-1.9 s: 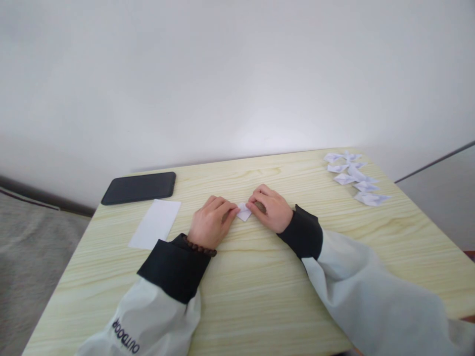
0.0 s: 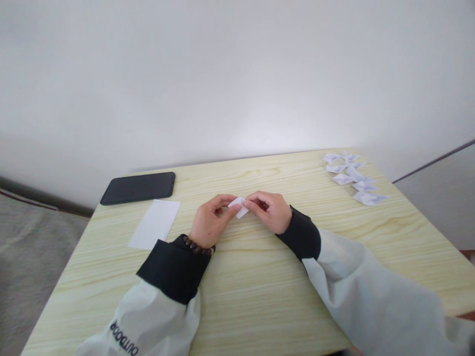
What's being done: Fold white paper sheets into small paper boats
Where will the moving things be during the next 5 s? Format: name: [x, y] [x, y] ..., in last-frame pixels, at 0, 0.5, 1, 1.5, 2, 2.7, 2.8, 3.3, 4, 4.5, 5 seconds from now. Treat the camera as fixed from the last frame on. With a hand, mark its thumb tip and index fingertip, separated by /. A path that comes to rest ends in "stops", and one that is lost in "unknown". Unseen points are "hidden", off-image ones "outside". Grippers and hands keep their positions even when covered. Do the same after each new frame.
left hand: [241, 206]/[237, 202] [238, 203]/[235, 202] [240, 205]/[237, 200] [239, 203]/[238, 209] [241, 210]/[238, 208] [237, 205]/[233, 204] [237, 206]/[233, 206] [242, 211]/[238, 208] [235, 211]/[238, 212] [235, 210]/[237, 210] [237, 209]/[237, 208]

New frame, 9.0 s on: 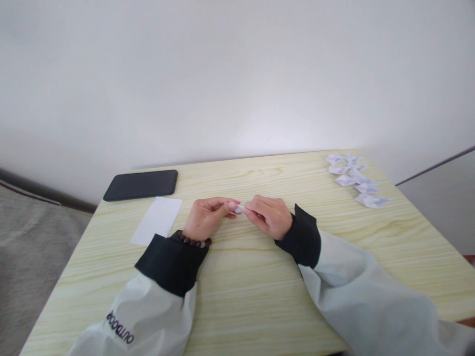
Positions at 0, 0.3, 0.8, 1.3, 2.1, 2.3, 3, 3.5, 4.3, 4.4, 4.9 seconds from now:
left hand: [239, 204]/[239, 205] [239, 201]/[241, 204] [243, 210]/[245, 207] [242, 211]/[245, 206] [243, 205]/[247, 200] [247, 205]/[251, 203] [245, 208]/[245, 201] [244, 208]/[244, 204] [241, 205]/[239, 206] [241, 204]/[239, 204] [245, 209]/[240, 208]
right hand: [246, 210]/[246, 215] [243, 211]/[249, 217] [242, 218]/[245, 221] [244, 217]/[245, 222] [250, 207]/[249, 211] [247, 210]/[249, 214] [250, 208]/[249, 213] [245, 206]/[243, 206] stops

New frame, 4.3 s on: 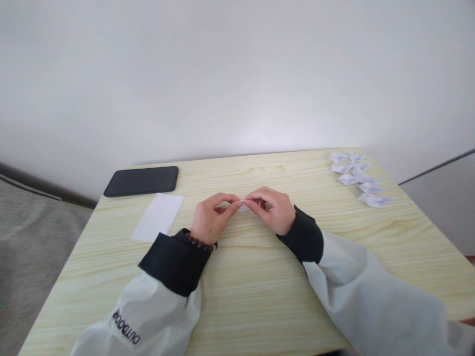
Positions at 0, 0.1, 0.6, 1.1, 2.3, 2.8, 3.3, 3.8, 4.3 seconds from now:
left hand: [243, 203]/[241, 203] [243, 201]/[240, 202] [247, 207]/[242, 205] [246, 205]/[243, 204] [232, 192]/[231, 193] [242, 208]/[241, 203] [240, 205]/[237, 204] [240, 202]/[233, 199] [241, 204]/[234, 198]
right hand: [247, 202]/[245, 204] [247, 201]/[245, 203] [246, 201]/[246, 202] [244, 206]/[244, 207] [254, 197]/[251, 195] [252, 199]/[246, 198] [248, 207]/[250, 203] [249, 201]/[253, 200] [246, 204]/[248, 198]

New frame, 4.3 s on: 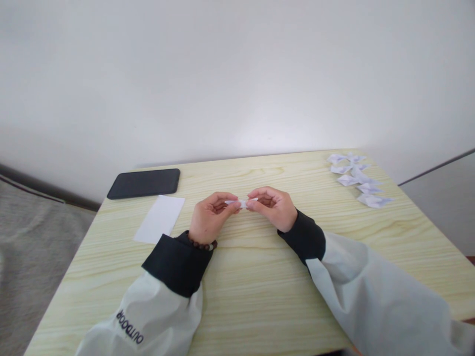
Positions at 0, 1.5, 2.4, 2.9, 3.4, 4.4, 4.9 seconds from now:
left hand: [242, 205]/[236, 200] [244, 214]/[246, 207] [241, 208]/[243, 207] [240, 205]/[239, 204] [245, 212]/[239, 199] [241, 208]/[240, 209] [239, 207]/[237, 205]
right hand: [247, 205]/[249, 199] [249, 198]/[250, 198] [247, 206]/[244, 210] [250, 201]/[244, 203] [249, 200]/[246, 199] [247, 207]/[243, 210] [247, 204]/[245, 204]

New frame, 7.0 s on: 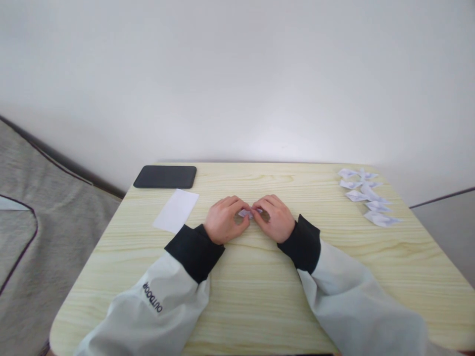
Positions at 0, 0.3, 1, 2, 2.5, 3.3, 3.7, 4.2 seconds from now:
small folded white paper: [247, 213] [250, 213] [248, 208] [248, 210] [249, 203] [248, 203] [249, 204] [245, 209]
left hand: [246, 215]/[249, 212] [247, 217]/[250, 211] [248, 210]/[247, 211] [247, 213]/[249, 209] [239, 205]/[245, 204] [239, 204]/[244, 202] [244, 209]/[246, 207] [243, 209]/[246, 207]

